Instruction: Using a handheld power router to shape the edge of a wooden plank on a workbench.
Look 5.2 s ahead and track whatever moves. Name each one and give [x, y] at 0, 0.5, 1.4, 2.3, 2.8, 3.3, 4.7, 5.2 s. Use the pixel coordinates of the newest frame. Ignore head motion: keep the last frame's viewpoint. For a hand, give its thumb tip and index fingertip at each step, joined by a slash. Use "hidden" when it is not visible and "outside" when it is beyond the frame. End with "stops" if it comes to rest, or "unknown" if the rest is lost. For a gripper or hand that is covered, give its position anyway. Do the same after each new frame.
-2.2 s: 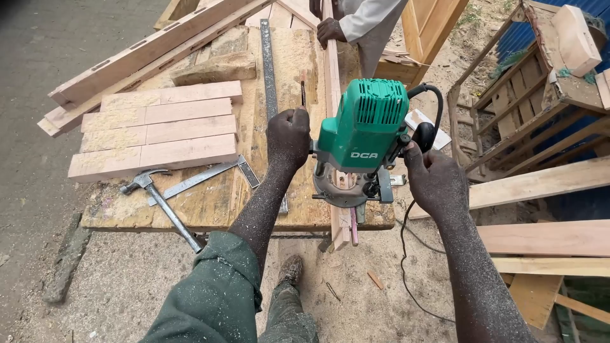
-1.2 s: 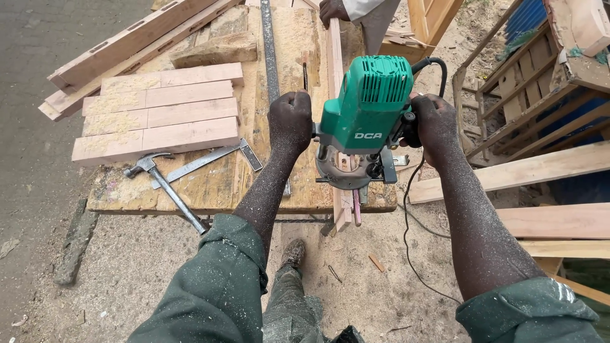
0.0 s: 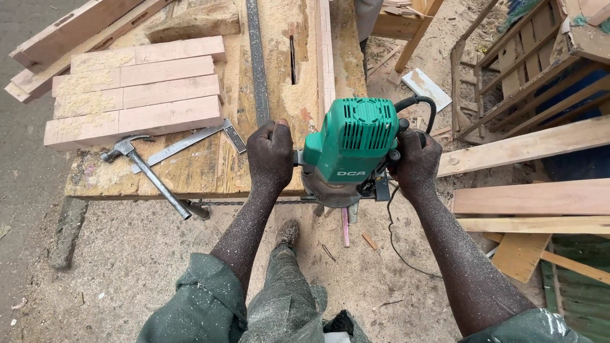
green DCA power router: [350, 152] [348, 126] [346, 134] [342, 154] [349, 143] [344, 115] [351, 150] [352, 104]
left hand: [276, 121]/[286, 142] [282, 94]/[290, 115] [275, 99]/[281, 120] [275, 120]/[281, 140] [280, 110]/[285, 129] [279, 83]/[285, 104] [282, 117]/[290, 135] [284, 65]/[291, 87]
right hand: [402, 129]/[399, 149] [397, 104]/[392, 123] [395, 111]/[391, 132] [401, 135]/[398, 151] [398, 123]/[395, 143] [391, 95]/[387, 115] [403, 130]/[398, 149] [405, 80]/[398, 102]

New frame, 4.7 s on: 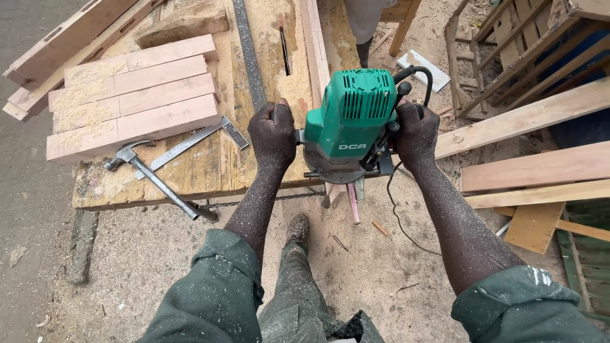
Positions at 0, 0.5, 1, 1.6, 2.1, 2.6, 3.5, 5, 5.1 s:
green DCA power router: [351, 128] [348, 80] [336, 21] [338, 31] [336, 25] [334, 22] [326, 37] [339, 59] [338, 60]
left hand: [277, 100]/[287, 119] [274, 47]/[284, 71] outside/[279, 15] [270, 1]/[280, 25] outside/[279, 18] outside/[280, 17] [266, 5]/[276, 28] [268, 31]/[278, 53] [268, 30]/[278, 52]
right hand: [403, 102]/[399, 122] [399, 49]/[395, 73] outside/[376, 14] [386, 1]/[381, 24] outside/[380, 17] outside/[376, 14] [371, 16]/[370, 34] [388, 29]/[384, 51] [388, 31]/[385, 54]

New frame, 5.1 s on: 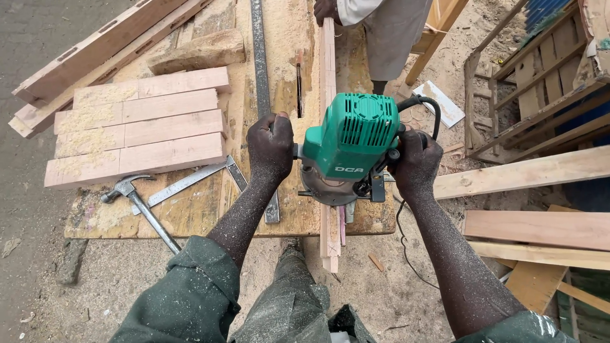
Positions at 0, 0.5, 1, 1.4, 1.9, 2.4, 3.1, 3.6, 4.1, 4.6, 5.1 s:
green DCA power router: [350, 151] [343, 157] [348, 149] [349, 145] [345, 129] [338, 116] [337, 105] [337, 140] [333, 134] [331, 119] [328, 110]
left hand: [279, 115]/[288, 133] [278, 122]/[285, 144] [282, 113]/[290, 135] [281, 110]/[288, 130] [279, 93]/[286, 114] [273, 82]/[280, 102] [270, 70]/[278, 90] [267, 104]/[276, 124] [267, 102]/[275, 122] [265, 88]/[274, 109] [263, 78]/[271, 97]
right hand: [406, 128]/[400, 149] [398, 137]/[392, 155] [415, 129]/[407, 148] [410, 125]/[404, 144] [405, 111]/[400, 129] [397, 98]/[392, 115] [386, 88]/[382, 107] [392, 119]/[386, 141] [390, 115]/[385, 135] [385, 100]/[380, 118] [388, 91]/[382, 107]

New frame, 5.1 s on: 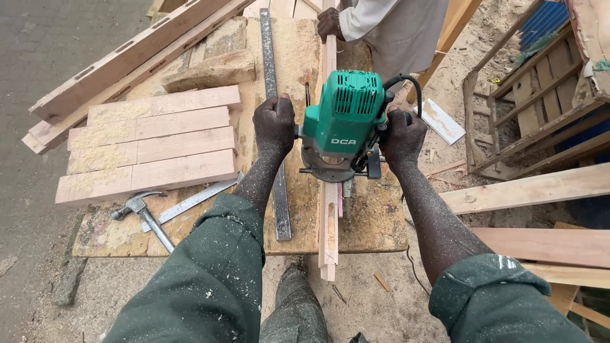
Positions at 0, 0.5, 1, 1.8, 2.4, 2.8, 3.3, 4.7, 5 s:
green DCA power router: [343, 127] [348, 124] [350, 150] [340, 123] [347, 143] [345, 153] [341, 145] [340, 161] [346, 149]
left hand: [281, 96]/[288, 114] [283, 90]/[290, 109] [281, 116]/[288, 134] [280, 91]/[287, 111] [278, 109]/[286, 130] [278, 119]/[285, 140] [279, 112]/[287, 134] [278, 130]/[287, 148] [276, 115]/[285, 136]
right hand: [401, 109]/[395, 124] [395, 105]/[389, 123] [405, 129]/[397, 147] [394, 103]/[388, 122] [400, 119]/[395, 141] [402, 128]/[397, 149] [395, 125]/[389, 143] [392, 138]/[387, 158] [397, 131]/[393, 142]

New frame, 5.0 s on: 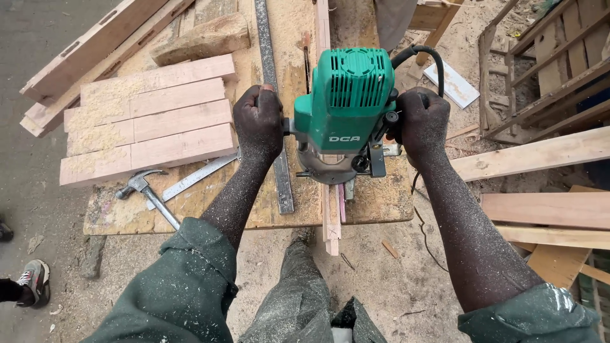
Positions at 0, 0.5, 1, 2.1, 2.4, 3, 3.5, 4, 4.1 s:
green DCA power router: [343, 118] [341, 118] [340, 89] [339, 83] [339, 104] [337, 101] [338, 97] [336, 139] [335, 138]
left hand: [265, 84]/[276, 106] [270, 86]/[280, 108] [268, 59]/[277, 78] [271, 53]/[280, 73] [267, 73]/[277, 94] [269, 68]/[279, 88] [265, 63]/[276, 84] [264, 107]/[275, 126] [265, 106]/[276, 126]
right hand: [399, 94]/[395, 108] [403, 98]/[399, 113] [400, 67]/[396, 88] [395, 61]/[392, 81] [393, 79]/[389, 104] [396, 82]/[392, 101] [392, 73]/[386, 96] [393, 117]/[391, 136] [393, 119]/[389, 136]

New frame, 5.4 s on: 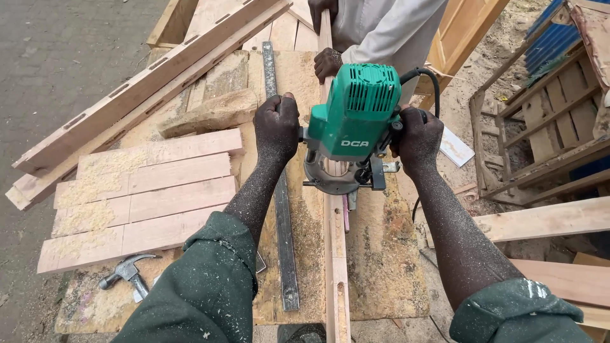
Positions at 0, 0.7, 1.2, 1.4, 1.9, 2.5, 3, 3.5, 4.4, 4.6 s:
green DCA power router: [354, 129] [356, 160] [352, 179] [351, 181] [353, 187] [350, 185] [347, 190] [351, 150] [350, 139] [348, 141]
left hand: [285, 93]/[293, 112] [283, 124]/[291, 143] [279, 144]/[287, 162] [277, 146]/[284, 165] [280, 151]/[287, 169] [279, 151]/[286, 169] [282, 159]/[290, 177] [282, 118]/[289, 138] [283, 106]/[291, 124] [282, 107]/[291, 125]
right hand: [403, 105]/[395, 124] [410, 136]/[402, 156] [411, 154]/[402, 177] [412, 157]/[404, 179] [410, 161]/[403, 184] [410, 160]/[407, 178] [401, 170]/[397, 186] [406, 126]/[399, 148] [404, 113]/[396, 136] [404, 114]/[396, 135]

